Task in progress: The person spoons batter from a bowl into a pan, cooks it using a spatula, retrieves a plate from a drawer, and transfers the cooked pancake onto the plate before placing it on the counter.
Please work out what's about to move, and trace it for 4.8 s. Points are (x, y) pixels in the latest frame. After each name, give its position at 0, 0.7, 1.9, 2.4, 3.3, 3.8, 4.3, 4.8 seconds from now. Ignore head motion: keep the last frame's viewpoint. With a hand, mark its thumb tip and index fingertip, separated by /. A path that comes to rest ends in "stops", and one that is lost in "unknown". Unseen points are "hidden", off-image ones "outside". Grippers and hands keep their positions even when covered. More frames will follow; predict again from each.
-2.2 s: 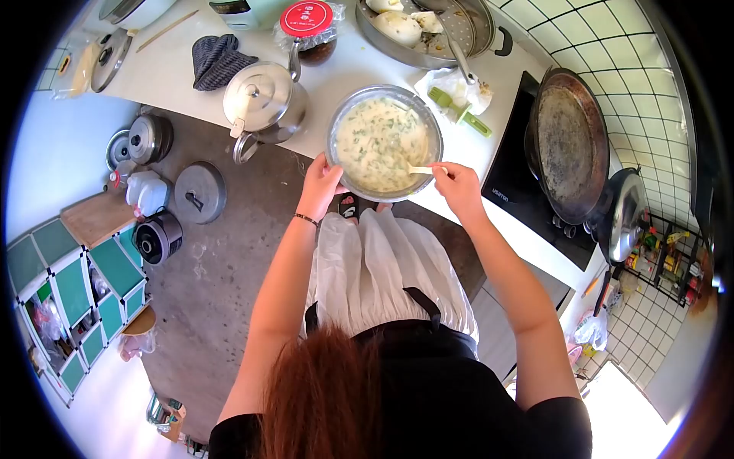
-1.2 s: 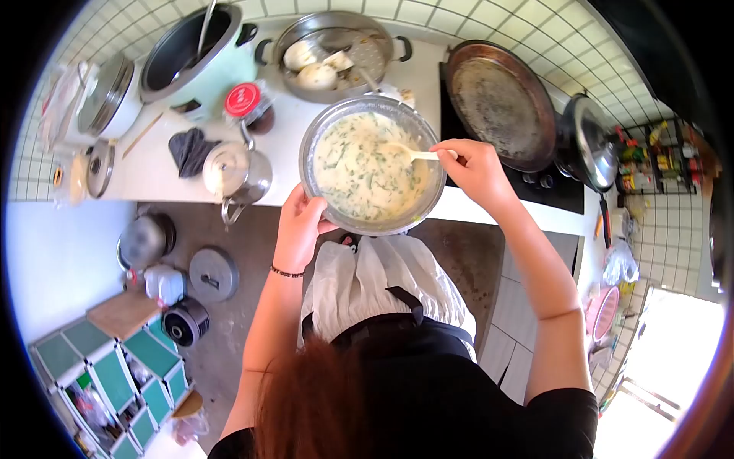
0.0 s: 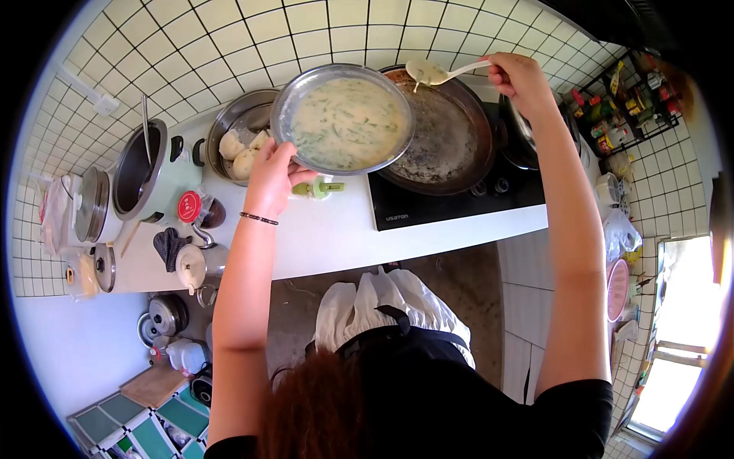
steel bowl of batter: (343, 119) (331, 124) (374, 123) (380, 111) (354, 99) (345, 104) (348, 113) (369, 121)
white plastic spoon: (448, 73) (441, 111) (421, 100) (416, 119) (464, 120) (462, 113) (462, 98) (421, 74)
left hand: (294, 145)/(299, 141) (284, 153)/(289, 146) (328, 143)/(333, 140) (336, 129)/(339, 129) (310, 121)/(314, 116) (299, 129)/(303, 123) (302, 138)/(304, 134) (324, 143)/(327, 141)
right hand: (492, 58)/(484, 64) (450, 114)/(446, 110) (442, 99)/(434, 93) (454, 96)/(444, 102) (489, 110)/(482, 114) (471, 118)/(468, 113) (474, 107)/(469, 100) (456, 78)/(449, 72)

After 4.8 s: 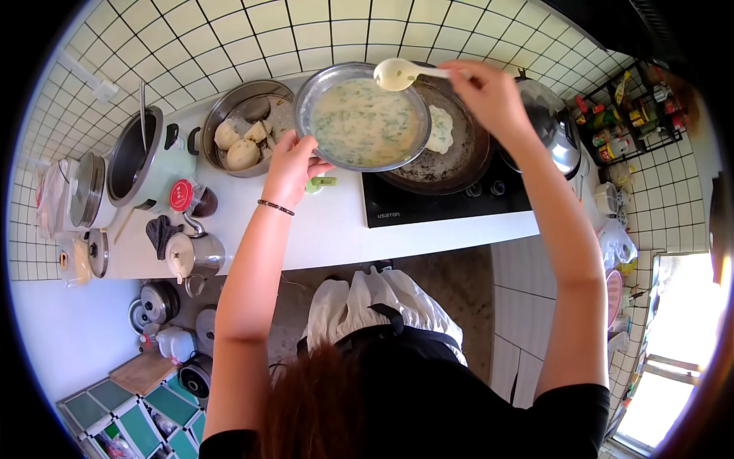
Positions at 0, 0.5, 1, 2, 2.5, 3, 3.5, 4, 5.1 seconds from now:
steel bowl of batter: (362, 117) (365, 117) (343, 109) (317, 111) (332, 118) (357, 122) (355, 117) (329, 110) (308, 124)
white plastic spoon: (417, 71) (415, 130) (410, 93) (432, 131) (466, 128) (405, 80) (382, 123) (408, 70) (436, 91)
left hand: (315, 138)/(318, 136) (319, 139)/(324, 135) (300, 133)/(304, 128) (274, 139)/(278, 133) (287, 144)/(291, 137) (309, 146)/(315, 143) (313, 140)/(318, 136) (289, 138)/(293, 134) (264, 155)/(269, 146)
right hand: (454, 77)/(447, 70) (437, 112)/(431, 119) (452, 75)/(441, 80) (452, 146)/(445, 137) (493, 123)/(487, 126) (429, 85)/(425, 80) (416, 100)/(407, 107) (447, 55)/(440, 60) (441, 101)/(442, 100)

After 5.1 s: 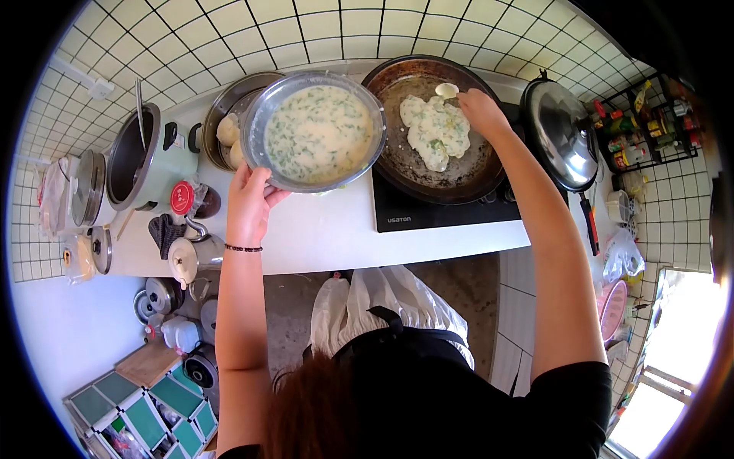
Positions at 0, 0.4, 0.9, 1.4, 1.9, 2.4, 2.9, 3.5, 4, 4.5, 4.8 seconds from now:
steel bowl of batter: (314, 132) (316, 138) (331, 152) (354, 162) (370, 163) (349, 193) (332, 203) (307, 215) (285, 225) (271, 239) (267, 246)
white plastic spoon: (455, 92) (484, 96) (471, 90) (397, 155) (415, 163) (387, 209) (434, 163) (488, 113) (483, 105) (482, 88) (485, 91)
left hand: (266, 168)/(271, 156) (268, 176)/(273, 164) (279, 189)/(286, 177) (301, 198)/(305, 192) (317, 198)/(321, 189) (299, 235)/(304, 220) (288, 252)/(290, 237) (267, 269)/(265, 251) (253, 280)/(250, 263) (245, 293)/(243, 276) (243, 298)/(240, 282)
right hand: (461, 103)/(461, 101) (493, 100)/(493, 99) (523, 97)/(513, 96) (431, 169)/(423, 155) (460, 165)/(449, 161) (435, 210)/(420, 207) (493, 164)/(477, 164) (504, 111)/(500, 117) (506, 103)/(500, 103) (498, 85)/(496, 85) (510, 88)/(505, 95)

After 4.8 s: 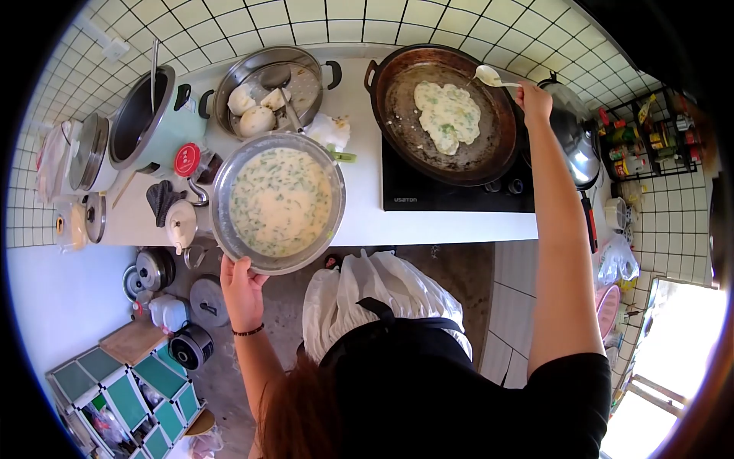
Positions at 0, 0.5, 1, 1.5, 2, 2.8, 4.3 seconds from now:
steel bowl of batter: (278, 203) (291, 212) (281, 230) (260, 218) (259, 201) (260, 190) (260, 190)
white plastic spoon: (499, 81) (478, 86) (296, 223) (271, 228) (280, 208) (284, 202) (284, 202)
metal spatula: (289, 107) (289, 107) (289, 107) (289, 107) (289, 107) (284, 105) (483, 121)
left hand: (245, 258)/(243, 242) (259, 261)/(260, 244) (257, 272)/(259, 259) (244, 256)/(245, 245) (243, 236)/(245, 231) (227, 245)/(234, 240) (276, 310)/(281, 309)
right hand: (522, 81)/(517, 88) (525, 86)/(513, 85) (317, 239)/(310, 232) (293, 250)/(277, 239) (301, 229)/(290, 210) (285, 132)/(281, 109) (519, 152)/(516, 135)

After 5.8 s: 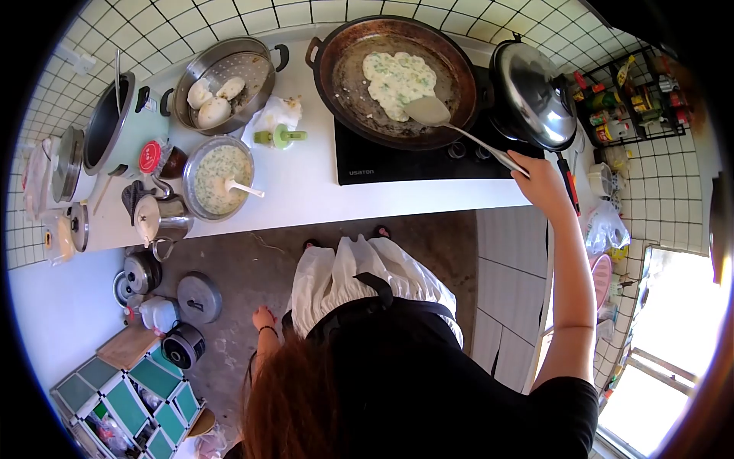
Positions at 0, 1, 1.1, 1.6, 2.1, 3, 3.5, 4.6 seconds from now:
metal spatula: (464, 133) (449, 139) (449, 126) (444, 123) (465, 108) (466, 105) (484, 99) (463, 88)
left hand: (262, 305)/(265, 305) (260, 300)/(263, 301) (259, 299)/(262, 300) (256, 300)/(258, 301) (259, 299)/(262, 300) (262, 302)/(264, 304) (264, 305)/(267, 306) (259, 279)/(266, 283)
right hand: (516, 172)/(511, 151) (494, 182)/(497, 162) (499, 173)/(500, 150) (499, 157)/(490, 134) (516, 144)/(508, 122) (515, 130)/(505, 111) (535, 131)/(528, 113) (492, 113)/(490, 102)

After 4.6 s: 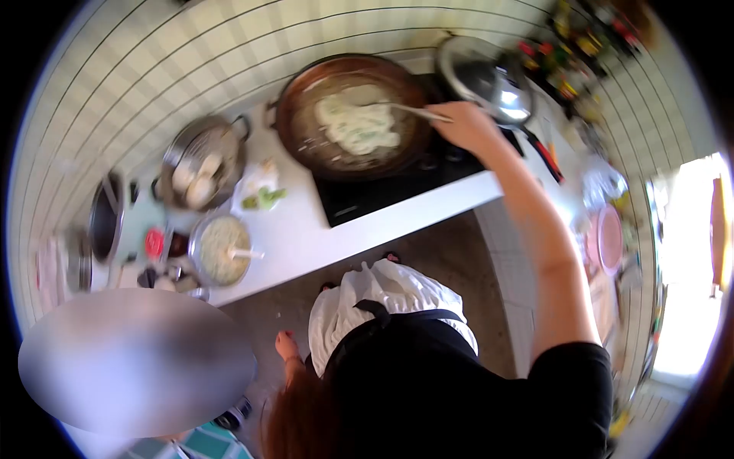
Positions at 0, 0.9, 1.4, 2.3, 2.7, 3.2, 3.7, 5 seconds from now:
metal spatula: (401, 108) (444, 115) (427, 126) (414, 141) (418, 141) (426, 114) (428, 110) (418, 105)
left hand: (282, 331)/(289, 333) (273, 305)/(280, 308) (274, 327)/(283, 328) (274, 332)/(282, 332) (276, 336)/(283, 337) (277, 341)/(285, 341) (286, 346)/(293, 345) (303, 334)/(309, 331)
right hand: (435, 121)/(431, 111) (482, 142)/(477, 125) (459, 161)/(457, 158) (439, 183)/(438, 173) (446, 190)/(445, 181) (459, 148)/(455, 141) (471, 143)/(466, 134) (468, 133)/(460, 125)

